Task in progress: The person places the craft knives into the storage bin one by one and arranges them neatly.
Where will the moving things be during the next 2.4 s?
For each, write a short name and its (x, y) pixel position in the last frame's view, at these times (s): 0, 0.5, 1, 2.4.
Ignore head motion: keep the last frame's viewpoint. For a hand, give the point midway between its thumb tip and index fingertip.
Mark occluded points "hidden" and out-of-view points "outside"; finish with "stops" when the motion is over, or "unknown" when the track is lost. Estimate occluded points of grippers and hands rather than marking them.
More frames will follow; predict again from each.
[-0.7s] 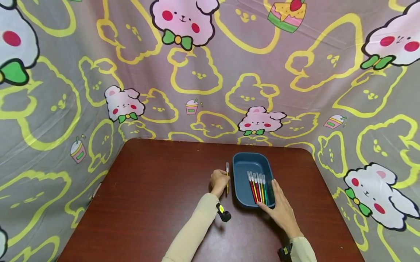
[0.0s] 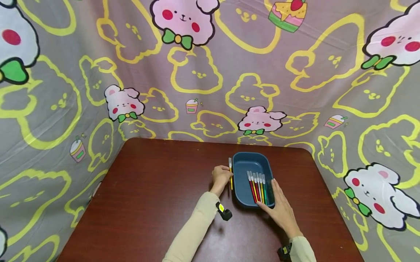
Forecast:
yellow craft knife with clear cap: (231, 173) (236, 173) (242, 175) hidden
left hand: (231, 174) (235, 171) (241, 172) unknown

